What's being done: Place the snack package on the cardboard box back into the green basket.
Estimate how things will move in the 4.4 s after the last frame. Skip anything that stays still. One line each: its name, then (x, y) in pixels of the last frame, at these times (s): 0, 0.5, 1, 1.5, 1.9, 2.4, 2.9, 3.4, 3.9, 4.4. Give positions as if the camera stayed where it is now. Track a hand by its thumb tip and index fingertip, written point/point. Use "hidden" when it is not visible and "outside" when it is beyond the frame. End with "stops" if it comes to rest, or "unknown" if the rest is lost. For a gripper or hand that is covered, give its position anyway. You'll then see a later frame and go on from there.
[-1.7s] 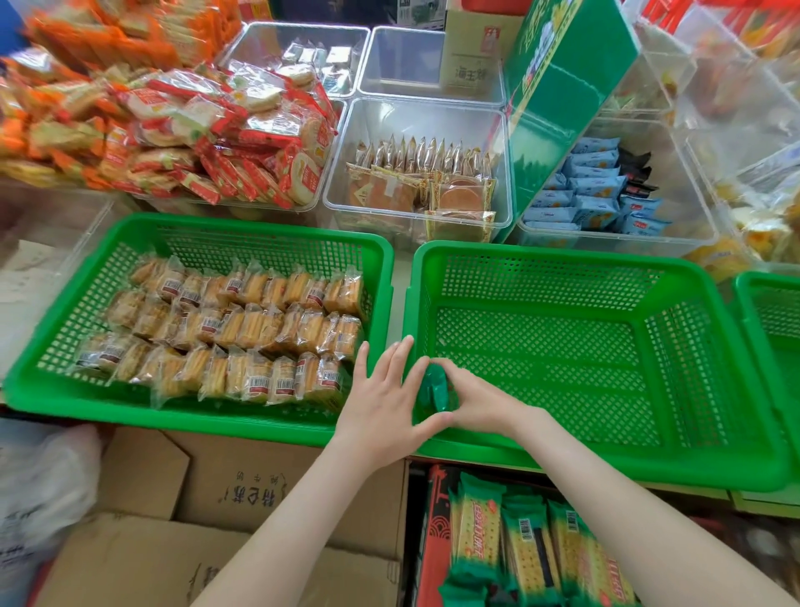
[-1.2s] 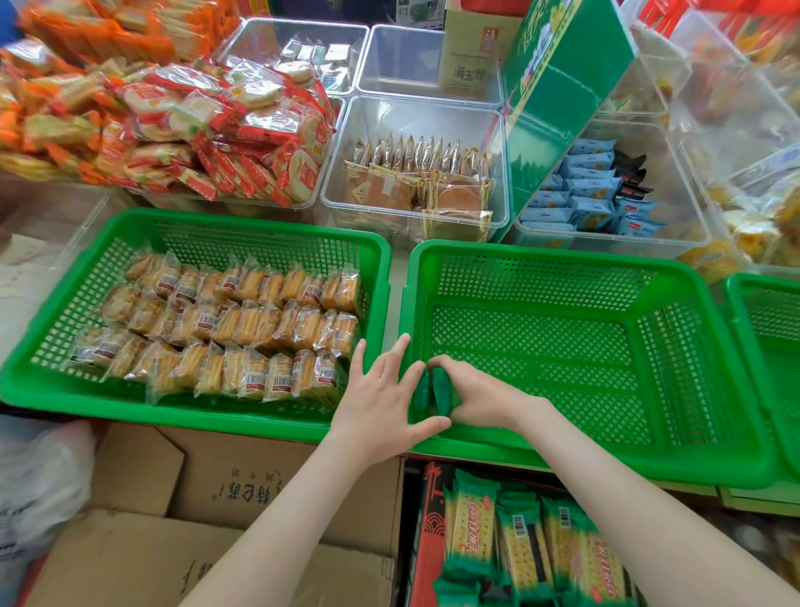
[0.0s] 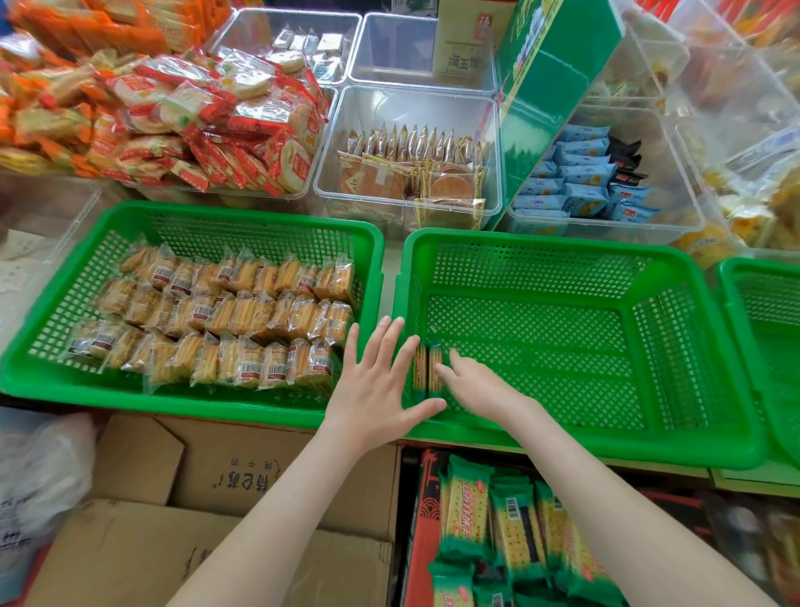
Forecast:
first pair of green cracker packs: (428, 369) (451, 383) (451, 383) hidden hidden hidden (422, 362) (421, 358) stops
pair of green cracker packs: (491, 519) (493, 509) (524, 547) (477, 373) (457, 376) (451, 382) (449, 375) (444, 372) (440, 384) (449, 361)
left hand: (444, 392)/(412, 338) (492, 553)/(484, 492) (526, 582)/(511, 519) (467, 368)/(464, 343) (430, 366)/(441, 330) (459, 412)/(450, 361) (458, 405)/(432, 365) (427, 390)/(418, 347) (462, 455)/(431, 389) (451, 456)/(449, 380)
right hand: (436, 363)/(449, 347) (508, 556)/(529, 495) (514, 566)/(511, 515) (490, 355)/(454, 362) (457, 367)/(466, 368) (462, 382)/(463, 378) (441, 365)/(463, 356) (433, 396)/(457, 325) (435, 409)/(454, 338) (462, 385)/(471, 354)

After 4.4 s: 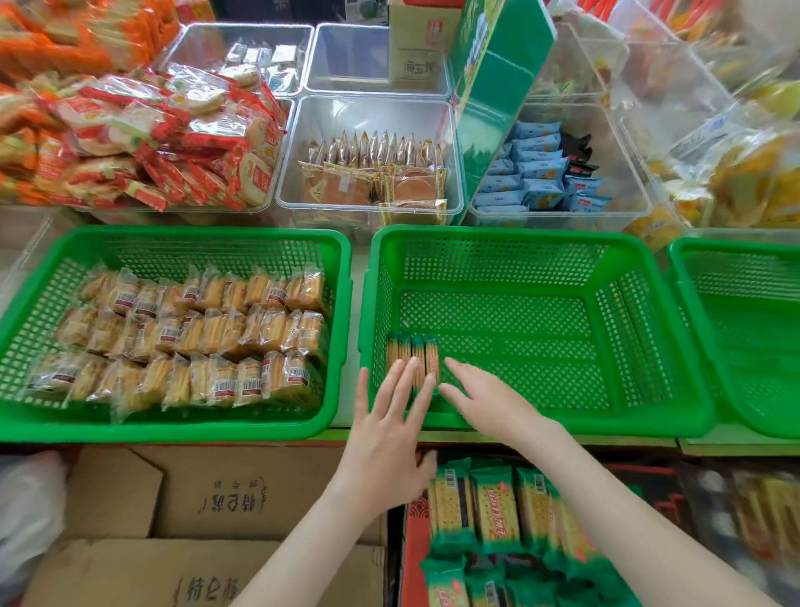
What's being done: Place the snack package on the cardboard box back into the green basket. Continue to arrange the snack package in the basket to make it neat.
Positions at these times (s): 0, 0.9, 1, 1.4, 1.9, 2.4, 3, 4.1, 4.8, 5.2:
pair of green cracker packs: (474, 507) (465, 517) (475, 534) (506, 426) (446, 364) (465, 361) (465, 361) (489, 361) (461, 349) (446, 343)
bunch of green cracker packs: hidden hidden hidden hidden hidden (539, 508) (571, 519) (573, 332) (548, 338) (480, 354)
left hand: (432, 453)/(425, 379) (459, 567)/(460, 505) (473, 585)/(467, 521) (499, 469)/(498, 415) (443, 408)/(412, 364) (469, 474)/(474, 446) (444, 527)/(454, 469) (500, 354)/(517, 316) (502, 376)/(495, 370) (458, 381)/(474, 350)
right hand: (438, 383)/(445, 351) (478, 541)/(505, 478) (480, 563)/(502, 495) (497, 454)/(519, 406) (439, 371)/(464, 337) (514, 398)/(509, 362) (555, 541)/(588, 475) (547, 357)/(553, 326) (531, 360)/(555, 328) (473, 347)/(497, 338)

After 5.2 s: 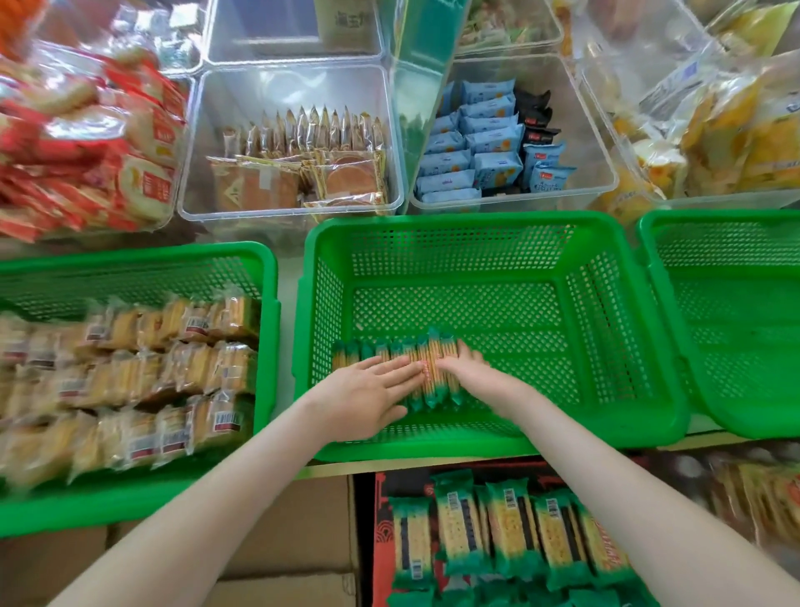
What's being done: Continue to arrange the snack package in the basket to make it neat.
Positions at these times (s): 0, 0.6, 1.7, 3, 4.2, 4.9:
pair of green cracker packs: hidden hidden hidden outside (480, 370) (480, 370)
left hand: (411, 406)/(428, 366) (430, 467)/(428, 379) outside/(448, 569) outside (451, 465)/(441, 414) outside/(479, 587)
right hand: (429, 360)/(458, 341) (427, 360)/(427, 319) (599, 591)/(595, 524) outside/(541, 590) (514, 402)/(516, 368) outside/(638, 597)

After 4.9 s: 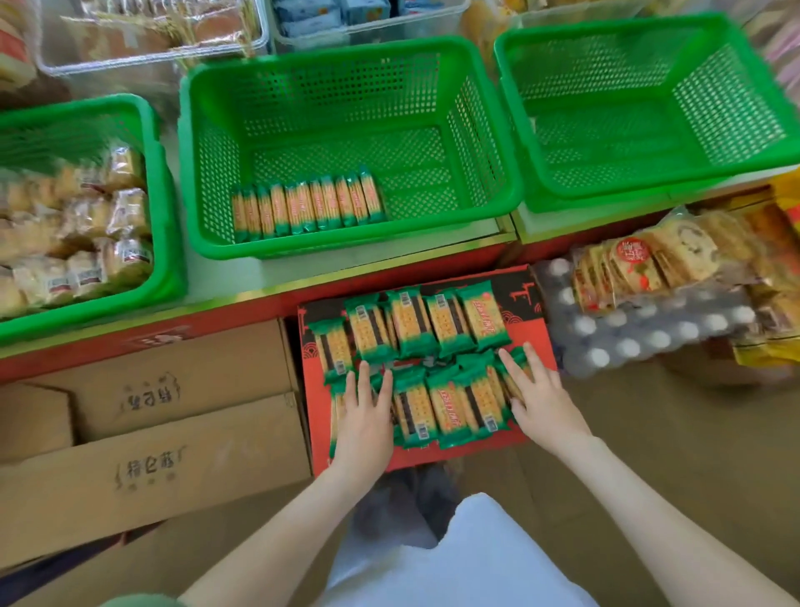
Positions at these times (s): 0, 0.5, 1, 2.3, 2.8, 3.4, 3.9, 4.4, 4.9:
pair of green cracker packs: (516, 375) (504, 375) (452, 353) (389, 192) (394, 185) stops
pair of green cracker packs: hidden hidden hidden hidden (477, 381) (477, 381) (409, 345) (408, 172) (411, 171)
left hand: (381, 413)/(383, 363) (393, 412)/(380, 363) (353, 397)/(364, 354) (378, 238)/(339, 183) (374, 268)/(354, 224) (358, 422)/(355, 372) (406, 361)/(376, 309) (373, 194)/(362, 164) (385, 233)/(352, 175)
right hand: (515, 395)/(505, 346) (509, 397)/(497, 343) (451, 368)/(451, 309) (380, 189)/(403, 149) (435, 232)/(429, 190) (467, 412)/(475, 364) (416, 341)/(432, 293) (394, 170)/(398, 158) (397, 177)/(418, 131)

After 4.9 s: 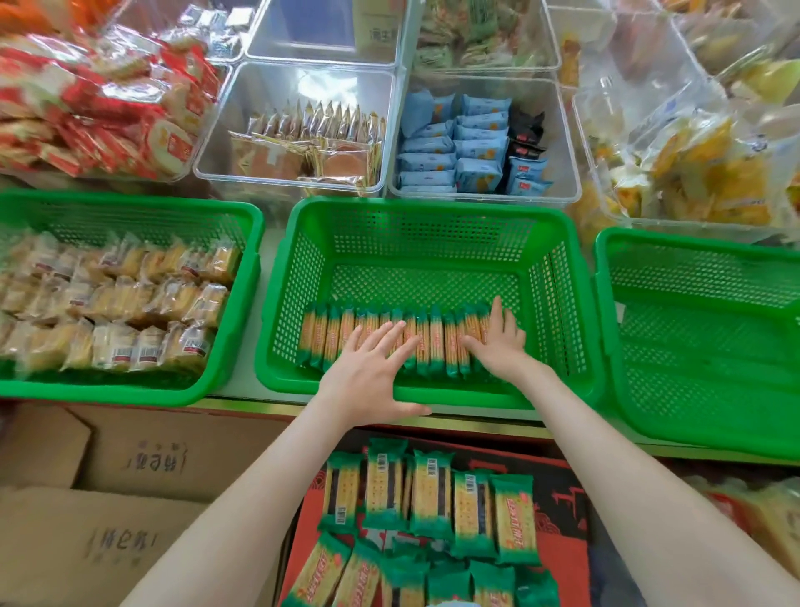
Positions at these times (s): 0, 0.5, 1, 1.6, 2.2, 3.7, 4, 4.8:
pair of green cracker packs: (494, 516) (494, 516) (494, 516) (474, 500) (501, 446) (494, 354) (500, 347) (511, 349)
left hand: (431, 405)/(418, 329) (430, 408)/(412, 346) (411, 442)/(419, 404) (451, 510)/(456, 457) (510, 484)/(487, 409) (472, 411)/(451, 347) (472, 406)/(457, 339) (449, 515)/(453, 466)
right hand: (462, 336)/(497, 295) (462, 359)/(470, 308) (485, 474)/(485, 431) (506, 535)/(498, 476) (503, 457)/(491, 421) (491, 346)/(494, 315) (500, 347)/(515, 307) (475, 532)/(505, 476)

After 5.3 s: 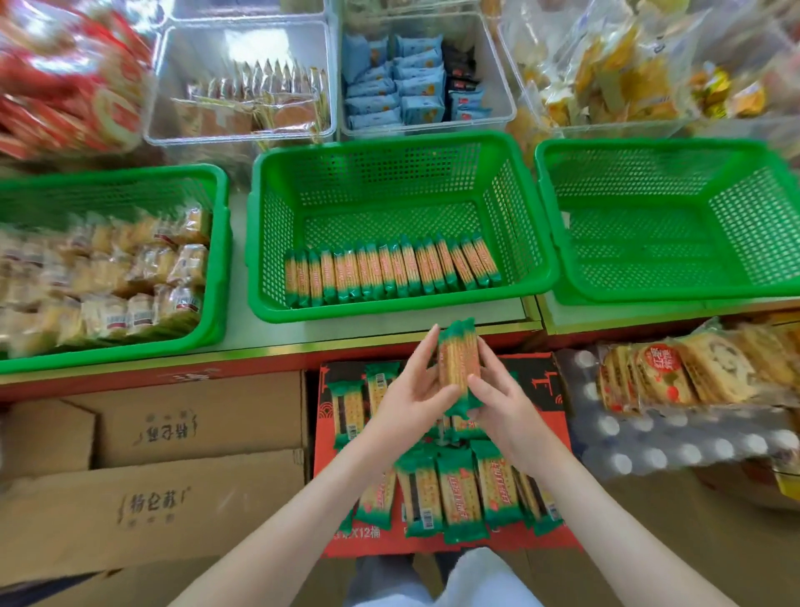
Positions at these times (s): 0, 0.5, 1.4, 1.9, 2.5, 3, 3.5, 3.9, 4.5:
green cracker pack: (450, 363) (491, 223) (492, 256) stops
green cracker pack: (466, 360) (505, 216) (503, 248) (391, 204) (291, 221) stops
pair of green cracker packs: (358, 481) (358, 481) (358, 481) (358, 481) (358, 481) (358, 481) (358, 481) (367, 483) (363, 404)
left hand: (458, 386)/(442, 327) (448, 308)/(426, 241) (445, 306)/(419, 257) (295, 253)/(259, 215) (283, 257)/(256, 216) (290, 308)/(284, 280) (358, 492)/(356, 445) (349, 502)/(348, 452) (355, 418)/(364, 395)
right hand: (461, 376)/(464, 336) (490, 233)/(510, 196) (503, 266)/(509, 221) (391, 212)/(403, 181) (277, 241)/(286, 216) (370, 322)/(356, 279) (403, 515)/(406, 459) (408, 517)/(400, 460) (361, 430)/(373, 366)

